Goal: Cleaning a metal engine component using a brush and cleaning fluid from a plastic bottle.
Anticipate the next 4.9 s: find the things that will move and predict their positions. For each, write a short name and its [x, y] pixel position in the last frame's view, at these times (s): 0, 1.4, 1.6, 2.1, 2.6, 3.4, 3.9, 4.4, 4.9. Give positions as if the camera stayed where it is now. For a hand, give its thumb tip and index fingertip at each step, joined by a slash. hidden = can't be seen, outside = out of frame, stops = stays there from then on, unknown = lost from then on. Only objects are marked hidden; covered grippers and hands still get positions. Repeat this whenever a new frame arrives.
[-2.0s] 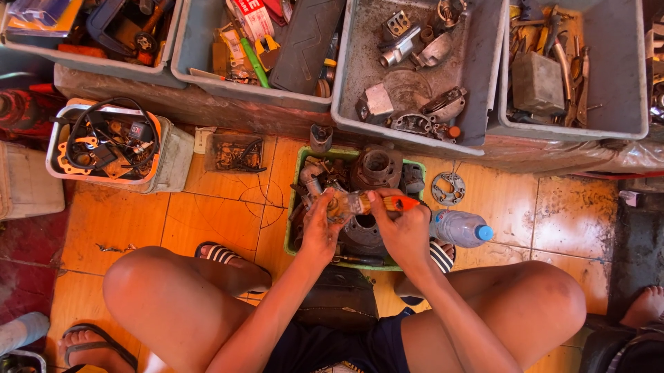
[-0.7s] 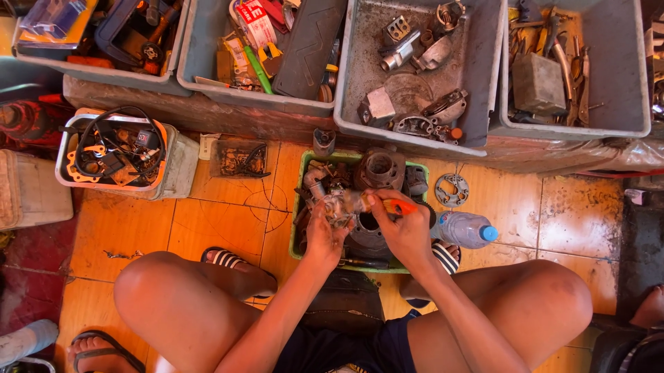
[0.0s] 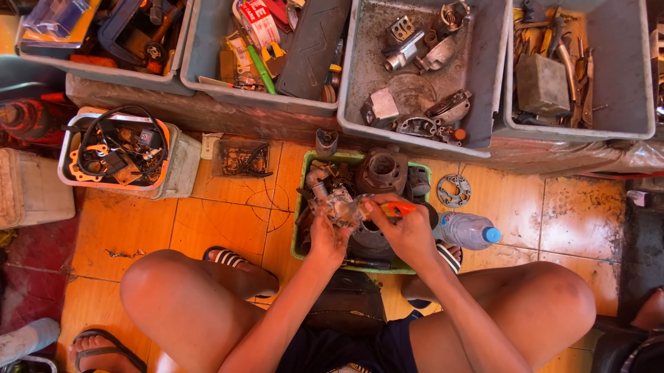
paintbrush with orange-tipped handle: [382, 207] [370, 217] [381, 207] [388, 199] [377, 211] [376, 216] [374, 227] [377, 229] [379, 229]
small metal carburetor bowl: [343, 210] [332, 203] [333, 205] [340, 211] [348, 215] stops
left hand: [324, 201]/[329, 201] [314, 202]/[325, 200] [313, 203]/[326, 196] [318, 211]/[346, 196] [333, 195]/[356, 195] [326, 193]/[354, 192] [338, 195]/[351, 191] [305, 197]/[349, 191] [314, 194]/[352, 195]
right hand: [368, 208]/[371, 206] [358, 224]/[358, 225] [377, 202]/[375, 203] [394, 184]/[387, 193] [369, 204]/[370, 209] [370, 213]/[378, 218] [356, 228]/[357, 227] [360, 232]/[361, 230] [364, 235]/[366, 235]

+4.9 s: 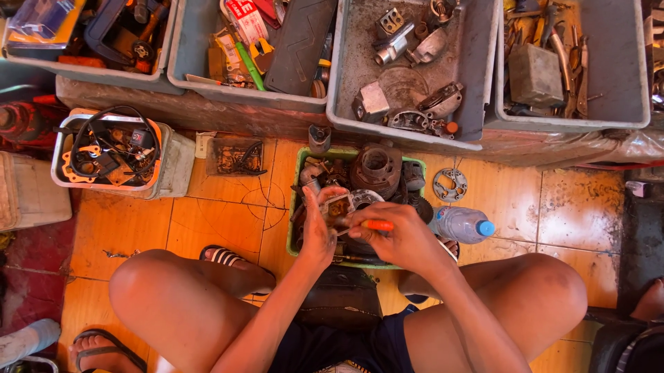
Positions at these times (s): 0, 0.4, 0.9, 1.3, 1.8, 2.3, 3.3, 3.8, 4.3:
paintbrush with orange-tipped handle: [366, 224] [366, 223] [394, 206] [373, 233] [378, 218] [396, 192] [383, 196] [397, 191] [385, 207]
small metal carburetor bowl: [336, 210] [336, 207] [341, 211] [340, 219] [343, 224] [343, 213] [351, 202] [355, 194] [348, 197]
left hand: [303, 191]/[342, 192] [314, 186]/[341, 185] [320, 189]/[351, 190] [332, 187]/[357, 200] [343, 194]/[353, 213] [328, 190]/[346, 193] [335, 196]/[344, 191] [356, 199]/[349, 170] [364, 211]/[337, 180]
right hand: [350, 231]/[353, 230] [346, 229]/[348, 226] [374, 212]/[377, 209] [366, 232]/[349, 228] [365, 224]/[361, 225] [383, 191]/[382, 191] [368, 194]/[368, 193] [389, 183]/[388, 186] [363, 201]/[366, 203]

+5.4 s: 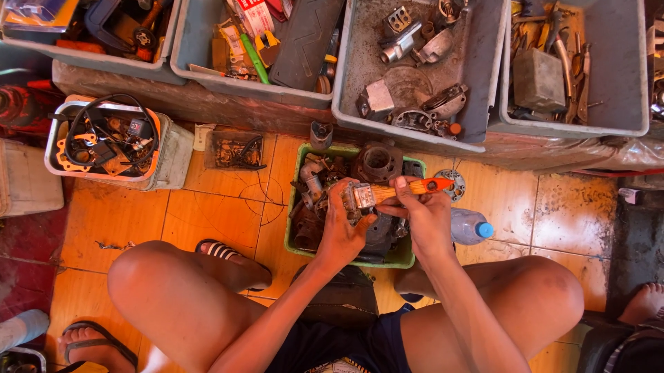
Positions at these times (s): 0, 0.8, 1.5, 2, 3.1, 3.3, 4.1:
paintbrush with orange-tipped handle: [396, 191] [400, 188] [396, 191] [389, 193] [385, 195] [387, 193] [383, 206]
left hand: [375, 211]/[351, 181] [374, 211]/[355, 180] [335, 188]/[341, 174] [342, 193]/[346, 180] [329, 187]/[337, 177] [328, 190]/[337, 176] [329, 192]/[342, 185]
right hand: [398, 177]/[392, 184] [407, 173]/[399, 182] [385, 186]/[384, 188] [378, 185]/[378, 185] [379, 187]/[382, 194] [380, 185]/[383, 193] [366, 196]/[368, 199]

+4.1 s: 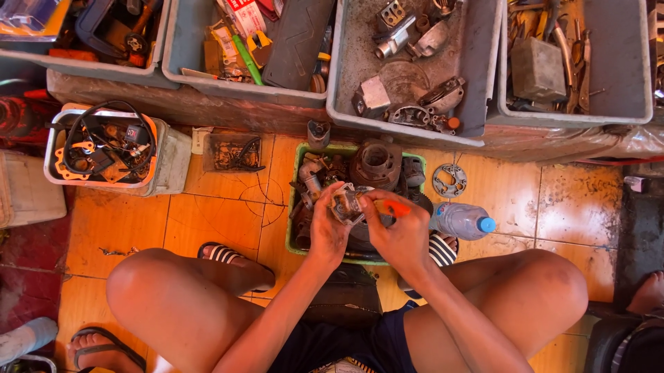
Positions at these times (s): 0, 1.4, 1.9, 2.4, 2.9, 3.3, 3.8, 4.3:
paintbrush with orange-tipped handle: [380, 206] [378, 211] [382, 205] [356, 234] [371, 209] [392, 197] [389, 191] [387, 193]
small metal carburetor bowl: [349, 204] [345, 206] [343, 210] [340, 205] [338, 207] [345, 206] [340, 216] [340, 216]
left hand: [326, 193]/[340, 184] [326, 192]/[342, 187] [328, 193]/[341, 186] [324, 195]/[340, 187] [318, 185]/[342, 179] [327, 190]/[344, 185] [326, 192]/[336, 190] [328, 193]/[344, 199]
right hand: [362, 197]/[364, 200] [358, 202]/[358, 205] [366, 196]/[368, 198] [342, 228]/[339, 222] [355, 212]/[358, 213] [380, 191]/[380, 191] [390, 182]/[381, 188] [383, 185]/[380, 190]

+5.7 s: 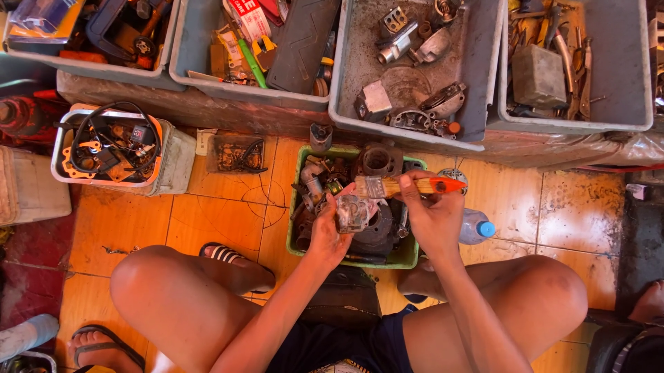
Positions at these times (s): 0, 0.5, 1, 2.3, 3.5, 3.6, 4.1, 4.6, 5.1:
paintbrush with orange-tipped handle: [408, 186] [401, 190] [397, 188] [390, 192] [368, 200] [373, 196] [377, 192] [374, 195] [373, 198]
small metal carburetor bowl: [353, 212] [347, 214] [349, 222] [337, 210] [332, 210] [332, 211] [341, 217] [341, 211] [342, 209]
left hand: [328, 198]/[352, 187] [323, 199]/[346, 196] [337, 201]/[353, 206] [320, 193]/[337, 198] [294, 195]/[317, 190] [299, 196]/[324, 193] [330, 200]/[344, 202] [331, 195]/[335, 197] [327, 194]/[332, 195]
right hand: [406, 177]/[402, 181] [396, 184]/[393, 187] [393, 181]/[391, 187] [386, 183]/[382, 192] [366, 194]/[365, 197] [368, 189]/[368, 189] [369, 184]/[368, 188] [367, 188]/[367, 188] [366, 192]/[365, 191]

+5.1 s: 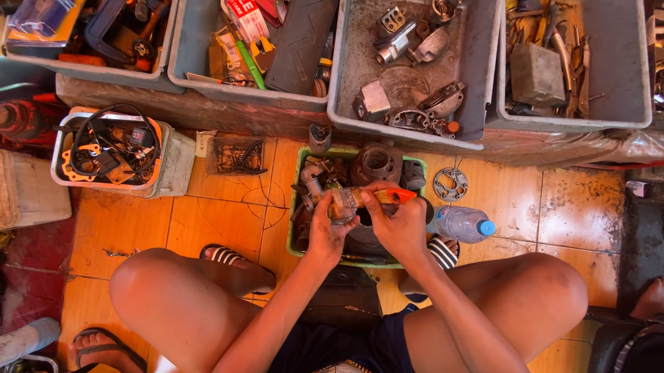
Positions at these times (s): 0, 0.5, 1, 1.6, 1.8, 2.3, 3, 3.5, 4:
paintbrush with orange-tipped handle: [373, 197] [371, 198] [366, 204] [364, 209] [364, 209] [376, 197] [378, 196] [384, 199] [376, 211]
small metal carburetor bowl: [342, 208] [338, 212] [337, 213] [326, 207] [321, 201] [332, 210] [334, 209] [336, 206] [341, 211]
left hand: [327, 193]/[333, 194] [319, 190]/[318, 184] [315, 193]/[332, 196] [302, 202]/[310, 195] [297, 195]/[314, 184] [312, 188]/[334, 182] [346, 220]/[325, 184] [313, 182]/[337, 174] [321, 189]/[350, 189]
right hand: [366, 191]/[365, 190] [363, 192]/[367, 198] [356, 202]/[359, 206] [353, 209]/[354, 210] [351, 211]/[354, 213] [372, 192]/[371, 193] [373, 190]/[373, 193] [389, 189]/[383, 195] [360, 210]/[361, 207]

